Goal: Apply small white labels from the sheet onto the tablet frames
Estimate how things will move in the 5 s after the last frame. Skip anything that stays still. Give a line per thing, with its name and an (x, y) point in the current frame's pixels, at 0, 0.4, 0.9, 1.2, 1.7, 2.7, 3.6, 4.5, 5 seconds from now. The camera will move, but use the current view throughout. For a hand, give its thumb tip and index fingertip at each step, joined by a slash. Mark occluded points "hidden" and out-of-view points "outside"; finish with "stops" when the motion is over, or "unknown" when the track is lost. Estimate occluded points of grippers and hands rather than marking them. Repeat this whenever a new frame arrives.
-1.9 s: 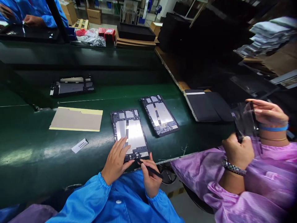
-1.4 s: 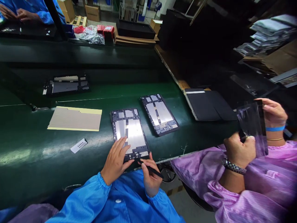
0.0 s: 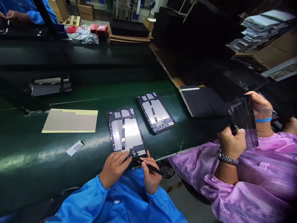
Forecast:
black tablet frame with silver plate: (127, 133) (129, 138) (132, 144) (132, 144) (132, 144) (126, 136) (134, 144) (134, 144) (128, 136)
black tweezers: (151, 167) (156, 146) (80, 116) (81, 116) (97, 119) (138, 152) (108, 119) (76, 117) (145, 143)
left hand: (146, 155)/(149, 153) (137, 151)/(140, 145) (99, 126)/(100, 119) (99, 126)/(100, 119) (97, 125)/(97, 120) (145, 154)/(139, 136) (112, 132)/(114, 128) (99, 124)/(98, 120) (144, 153)/(143, 147)
right hand: (162, 157)/(161, 158) (160, 137)/(159, 134) (95, 107)/(101, 103) (95, 107)/(102, 104) (106, 110)/(110, 107) (152, 150)/(150, 148) (118, 112)/(122, 110) (91, 106)/(98, 103) (157, 142)/(156, 140)

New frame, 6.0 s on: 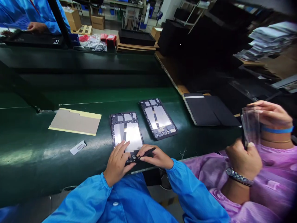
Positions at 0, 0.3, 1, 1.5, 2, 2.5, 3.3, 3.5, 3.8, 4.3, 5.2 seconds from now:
black tablet frame with silver plate: (127, 136) (127, 135) (115, 106) (105, 81) (89, 94) stops
black tablet frame with silver plate: (158, 118) (158, 118) (158, 118) (152, 106) (143, 129) (120, 148) stops
black tweezers: (147, 153) (155, 144) hidden hidden (161, 127) (156, 131) (86, 120) (86, 121) (86, 121) (107, 120) (83, 123)
left hand: (152, 156)/(149, 153) (151, 160)/(156, 156) (128, 88)/(126, 86) (143, 86)/(142, 85) (149, 130)/(144, 120) (113, 140)/(116, 133) (99, 129)/(99, 125) (100, 130)/(100, 125) (100, 130)/(99, 125) (98, 128)/(98, 124) (99, 129)/(100, 120)
right hand: (160, 154)/(160, 152) (173, 139)/(172, 143) (136, 109)/(137, 112) (164, 97)/(164, 96) (173, 122)/(170, 123) (160, 122)/(157, 122) (98, 112)/(105, 109) (98, 113)/(105, 109) (98, 113)/(104, 110) (115, 114)/(120, 111) (96, 112)/(104, 110)

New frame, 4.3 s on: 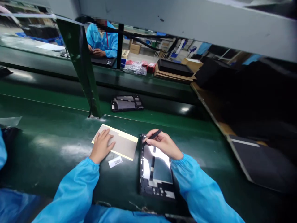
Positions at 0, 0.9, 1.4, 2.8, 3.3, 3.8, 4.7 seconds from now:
black tablet frame with silver plate: (157, 167) (157, 167) (157, 167) (154, 157) (153, 157) (153, 157) (155, 170)
black tweezers: (153, 136) (126, 129) (163, 175) (171, 188) (171, 189) (178, 179) (127, 129)
left hand: (133, 138)/(133, 133) (134, 138)/(135, 130) (155, 168)/(155, 157) (172, 189)/(172, 165) (173, 189)/(172, 165) (173, 198)/(177, 190) (138, 142)/(138, 136)
right hand: (164, 134)/(165, 131) (139, 123)/(144, 122) (179, 175)/(179, 171) (184, 190)/(186, 190) (185, 190)/(185, 191) (193, 178)/(192, 176) (140, 124)/(143, 123)

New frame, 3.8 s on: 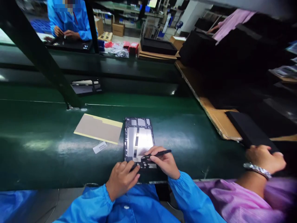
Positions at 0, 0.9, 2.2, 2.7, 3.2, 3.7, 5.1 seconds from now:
black tablet frame with silver plate: (139, 141) (142, 152) (139, 140) stops
black tweezers: (158, 154) (110, 120) (159, 161) (159, 161) (162, 168) (162, 169) (162, 171)
left hand: (157, 171)/(160, 164) (124, 130)/(124, 125) (158, 164)/(156, 153) (158, 164)/(156, 153) (158, 165)/(159, 159) stops
right hand: (170, 151)/(171, 149) (122, 113)/(127, 111) (172, 162)/(172, 161) (172, 162)/(172, 162) (174, 166)/(173, 166) (173, 167)/(172, 167) (174, 168)/(172, 169)

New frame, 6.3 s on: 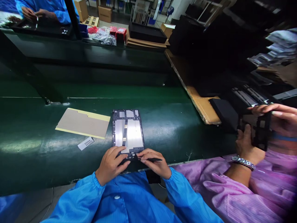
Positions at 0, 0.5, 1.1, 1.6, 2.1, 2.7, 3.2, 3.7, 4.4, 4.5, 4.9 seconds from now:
black tablet frame with silver plate: (128, 133) (128, 133) (128, 133) (128, 134) (125, 140) (125, 140) (125, 140) (125, 140) (129, 130) stops
black tweezers: (150, 159) (151, 154) (149, 156) (158, 151) (103, 138) (102, 145) (101, 147) (156, 168) (145, 170) stops
small white label sheet: (86, 143) (86, 143) (86, 143) (86, 143) (82, 151) (86, 154) (87, 154) (87, 143) stops
left hand: (146, 155)/(146, 151) (147, 155)/(147, 151) (146, 155)/(147, 151) (152, 161)/(154, 153) (110, 139)/(108, 133) (112, 139)/(113, 133) (112, 140)/(114, 133) (125, 149)/(125, 143) (146, 155)/(146, 153) stops
right hand: (161, 155)/(160, 156) (162, 151)/(161, 153) (161, 153)/(159, 155) (167, 144)/(168, 144) (115, 132)/(117, 130) (114, 138)/(114, 138) (114, 138)/(115, 138) (165, 158)/(167, 157) (157, 161)/(160, 162) stops

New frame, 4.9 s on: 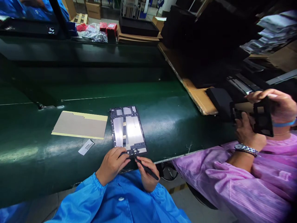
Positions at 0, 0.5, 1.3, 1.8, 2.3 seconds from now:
black tablet frame with silver plate: (128, 130) (127, 130) (127, 130) (128, 131) (111, 76)
black tweezers: (147, 168) (146, 168) (164, 160) (146, 132) hidden
left hand: (147, 154)/(147, 152) (147, 154)/(149, 150) (146, 154)/(151, 151) (133, 129)/(132, 117) (133, 67)/(130, 63)
right hand: (158, 159)/(161, 159) (157, 158)/(160, 158) (180, 152)/(178, 155) (159, 129)/(156, 124) (124, 82)/(127, 83)

